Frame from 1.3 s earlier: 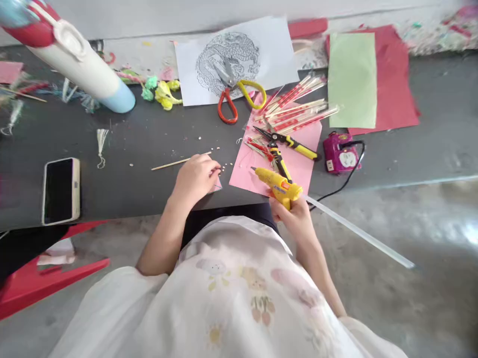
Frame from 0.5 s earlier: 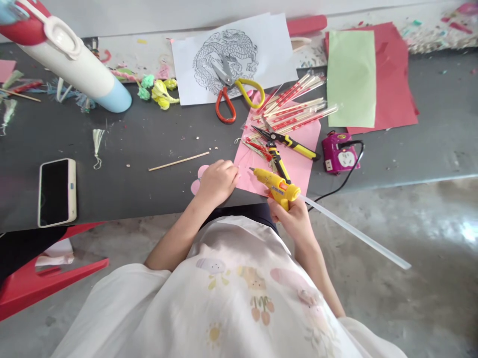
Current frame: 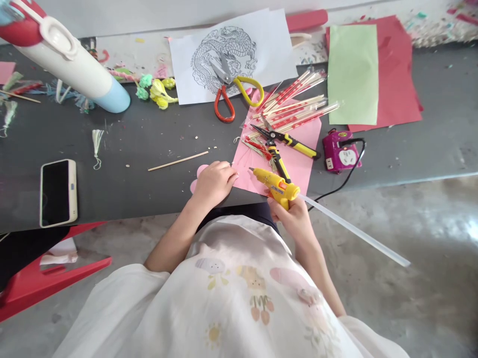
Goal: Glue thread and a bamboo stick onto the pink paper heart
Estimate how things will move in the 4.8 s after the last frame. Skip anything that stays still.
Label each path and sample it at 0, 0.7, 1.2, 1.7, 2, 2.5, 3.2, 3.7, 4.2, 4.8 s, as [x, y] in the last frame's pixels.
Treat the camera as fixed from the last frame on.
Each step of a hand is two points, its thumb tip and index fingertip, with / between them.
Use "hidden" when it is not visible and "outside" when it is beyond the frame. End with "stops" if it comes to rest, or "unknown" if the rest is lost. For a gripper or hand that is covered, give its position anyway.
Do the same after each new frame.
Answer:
yellow hot glue gun: [279, 187] [279, 189] [282, 189] [291, 186] [292, 185] [274, 190] [270, 191] [265, 196] [258, 198] [256, 199]
left hand: [236, 175]/[235, 178] [235, 174]/[235, 175] [237, 174]/[234, 179] [228, 172]/[229, 175] [221, 171]/[224, 172] [216, 174]/[218, 176] [218, 177]/[220, 179] stops
right hand: [268, 198]/[273, 209] [269, 199]/[266, 202] [269, 199]/[267, 201] [285, 201]/[276, 203] [289, 201]/[280, 205] [262, 199]/[269, 214] [261, 201]/[263, 209] [259, 205]/[261, 206] [260, 210]/[261, 201] [260, 212]/[260, 204]

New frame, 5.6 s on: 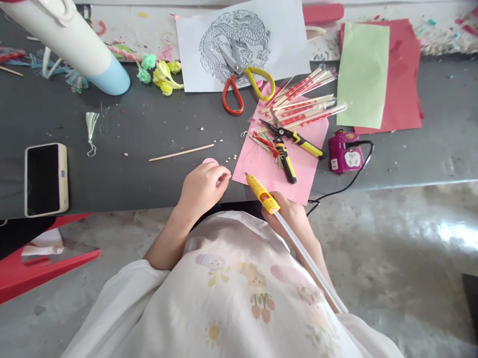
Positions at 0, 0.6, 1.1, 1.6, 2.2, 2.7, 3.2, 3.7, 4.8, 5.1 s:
yellow hot glue gun: [264, 195] [284, 194] [315, 191] [323, 186] [287, 192] [280, 196] [315, 192] [305, 191] [286, 192] [285, 196]
left hand: [226, 175]/[227, 179] [226, 175]/[228, 179] [223, 175]/[225, 181] [222, 175]/[223, 180] [223, 176]/[225, 180] [226, 177]/[227, 181] [226, 177]/[228, 182] [234, 173]/[233, 178] [222, 179]/[224, 181] [216, 191]/[220, 189]
right hand: [266, 208]/[264, 198] [276, 205]/[273, 199] [294, 201]/[288, 194] [301, 197]/[297, 185] [280, 203]/[279, 197] [279, 208]/[276, 200] [300, 203]/[301, 196] [290, 201]/[289, 195] [274, 204]/[270, 200] [272, 205]/[269, 205]

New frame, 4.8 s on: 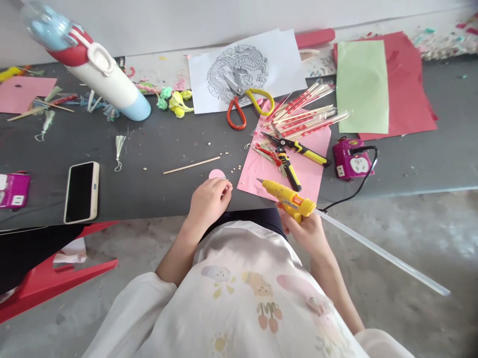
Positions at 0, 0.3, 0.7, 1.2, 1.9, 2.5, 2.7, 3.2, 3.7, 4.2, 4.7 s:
yellow hot glue gun: [291, 200] [290, 204] [291, 215] [284, 217] [276, 207] [274, 204] stops
left hand: [228, 188]/[230, 190] [222, 200]/[226, 197] [222, 223]/[226, 221] [221, 218]/[226, 216] [239, 185]/[238, 185] stops
right hand: [279, 212]/[276, 208] [277, 213]/[274, 213] [277, 223]/[275, 222] [272, 226]/[267, 222] [267, 216]/[264, 219] [263, 213]/[262, 219] stops

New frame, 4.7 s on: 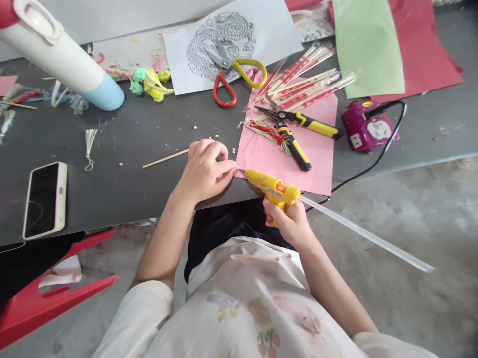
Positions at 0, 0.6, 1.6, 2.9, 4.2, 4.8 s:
yellow hot glue gun: [276, 189] [277, 189] hidden [328, 92] [340, 96] [340, 96]
tiny cut bamboo piece: hidden hidden hidden hidden [233, 147] [245, 159]

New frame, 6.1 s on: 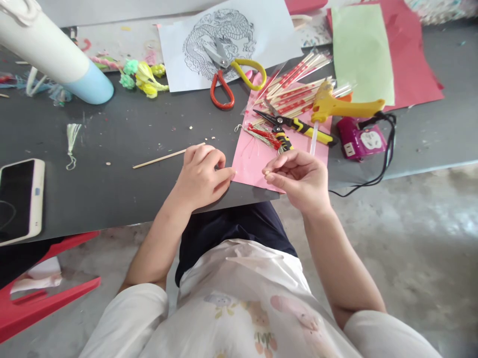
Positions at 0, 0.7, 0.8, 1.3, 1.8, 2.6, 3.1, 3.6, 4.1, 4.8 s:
tiny cut bamboo piece: [265, 176] hidden hidden hidden hidden [236, 176] stops
right hand: [264, 176]/[275, 168] [257, 175]/[249, 183] [256, 175]/[247, 182] [248, 174]/[242, 178] [242, 179]/[240, 180] [240, 176]/[239, 179] [242, 172]/[240, 175] [241, 172]/[239, 173] [245, 177]/[238, 176] [245, 176]/[237, 178]

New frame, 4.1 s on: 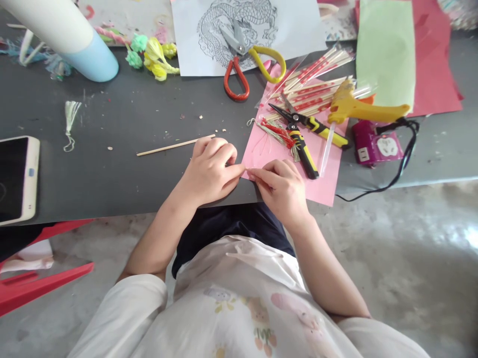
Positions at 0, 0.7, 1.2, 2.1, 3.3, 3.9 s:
left hand: [238, 172]/[239, 170] [238, 174]/[238, 172] [236, 173]/[237, 173] [215, 149]/[216, 153] [197, 111]/[200, 120] [196, 114]/[200, 121]
right hand: [255, 174]/[247, 172] [256, 173]/[247, 174] [258, 172]/[249, 173] [264, 177]/[257, 176] [268, 172]/[261, 173] [269, 174]/[263, 174]

